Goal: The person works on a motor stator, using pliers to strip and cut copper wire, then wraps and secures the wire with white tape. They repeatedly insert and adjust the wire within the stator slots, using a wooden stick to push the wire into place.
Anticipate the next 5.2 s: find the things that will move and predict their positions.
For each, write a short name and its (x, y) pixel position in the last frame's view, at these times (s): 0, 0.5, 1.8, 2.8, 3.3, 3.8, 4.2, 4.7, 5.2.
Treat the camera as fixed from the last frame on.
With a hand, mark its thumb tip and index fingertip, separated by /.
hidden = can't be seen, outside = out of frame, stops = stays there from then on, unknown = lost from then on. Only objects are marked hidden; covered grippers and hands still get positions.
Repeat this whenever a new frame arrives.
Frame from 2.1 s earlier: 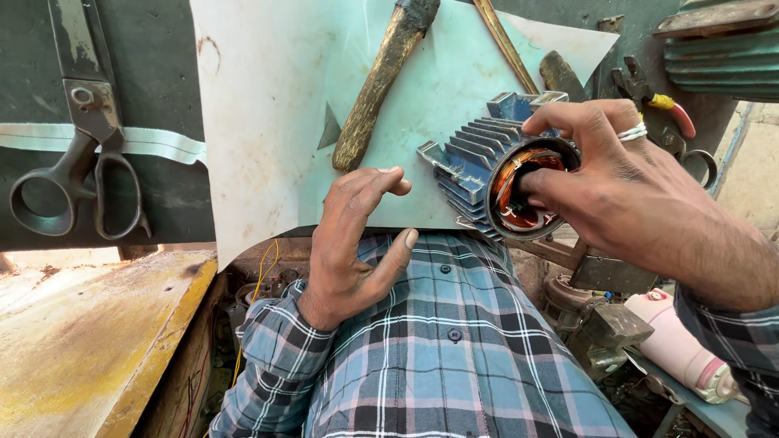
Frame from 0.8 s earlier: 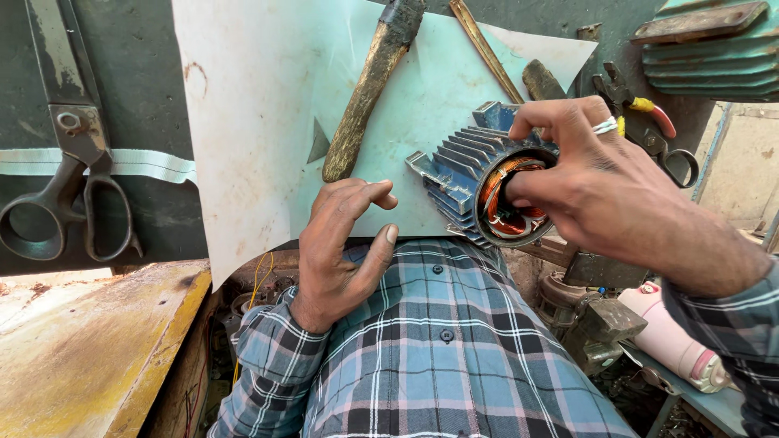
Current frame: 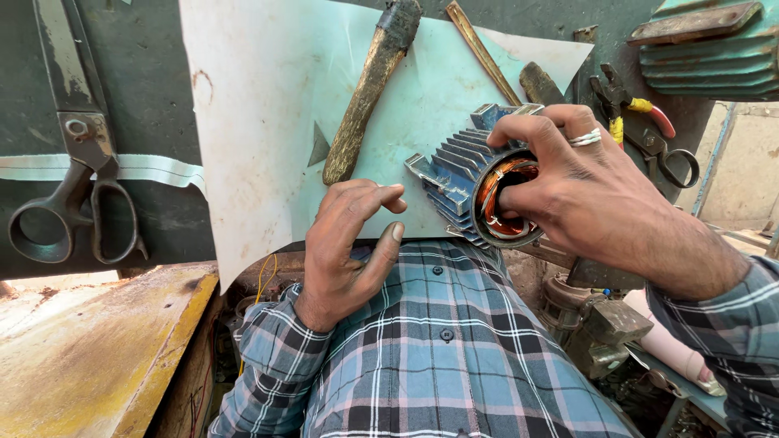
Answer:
blue motor stator with copper windings: (489, 186) (508, 181) (545, 202) (526, 218) (526, 200) (529, 192) (494, 190) (494, 176) (486, 174)
long white cloth tape: hidden (545, 205) (545, 205) (490, 163) (498, 161) (495, 173) (554, 175) (531, 57) (529, 49)
short thin copper wire: hidden hidden (553, 179) (548, 309) (529, 252) hidden hidden hidden hidden
left hand: (396, 227)/(398, 187) (438, 227)/(445, 182) (511, 254)/(528, 243) (560, 427)/(601, 421) (525, 243)/(510, 165) (539, 220)/(553, 160) (610, 158)/(610, 138) (520, 181)/(537, 53) (509, 180)/(514, 50)
right hand: (528, 218)/(514, 210) (578, 185)/(582, 141) (595, 194)/(577, 167) (567, 282)/(553, 268) (592, 231)/(559, 254) (566, 336)/(550, 330) (517, 330)/(512, 325) (487, 253)/(492, 256) (492, 253)/(479, 262)

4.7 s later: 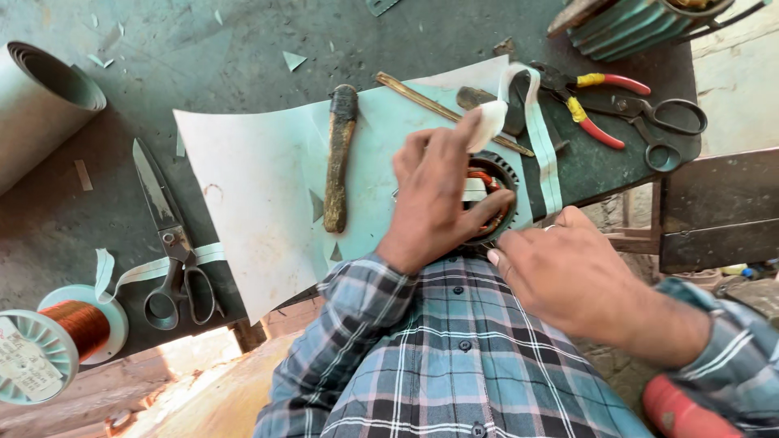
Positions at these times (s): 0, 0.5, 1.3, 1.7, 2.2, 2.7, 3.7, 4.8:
blue motor stator with copper windings: (477, 198) (477, 197) (472, 198) (463, 197) (463, 197) (463, 197) (451, 178) (467, 206)
long white cloth tape: (506, 85) (502, 75) (495, 85) (447, 94) (351, 126) (363, 150) (363, 150) (544, 291)
short thin copper wire: hidden hidden hidden hidden hidden (486, 277) (489, 224) hidden
left hand: (505, 196)/(472, 105) (502, 195)/(462, 103) (497, 201)/(445, 109) (390, 127)/(385, 101) (357, 129)/(329, 88) (484, 280)/(482, 262) (479, 210)/(475, 202) (410, 172)/(410, 156)
right hand: (502, 260)/(512, 261) (509, 259)/(503, 269) (500, 277)/(502, 281) (504, 291)/(497, 260) (510, 281)/(506, 263) (538, 273)/(522, 253) (489, 246)/(478, 238) (657, 353)/(660, 348)

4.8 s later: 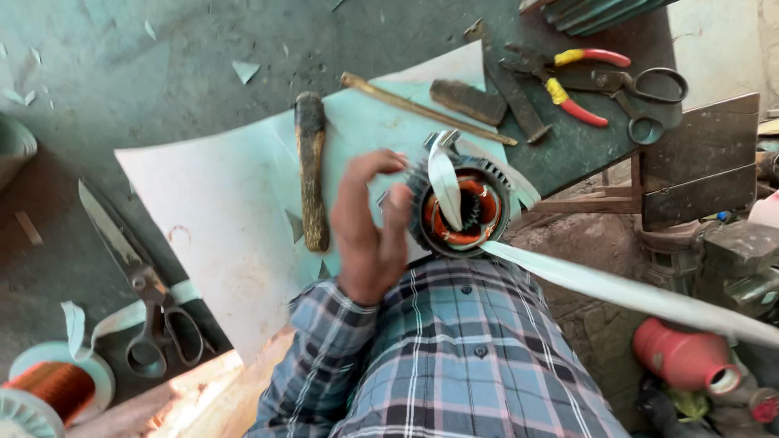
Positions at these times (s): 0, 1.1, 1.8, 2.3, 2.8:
long white cloth tape: (548, 268) (372, 54) (513, 253) (427, 207) (438, 206)
left hand: (405, 180)/(401, 160) (373, 91)/(365, 41) (586, 134)/(620, 123) (466, 301)/(456, 238) (525, 317)/(522, 286)
right hand: (666, 312)/(667, 306) (496, 273)/(483, 277) (695, 338)/(697, 331) (639, 289)/(646, 262) (533, 270)/(536, 216)

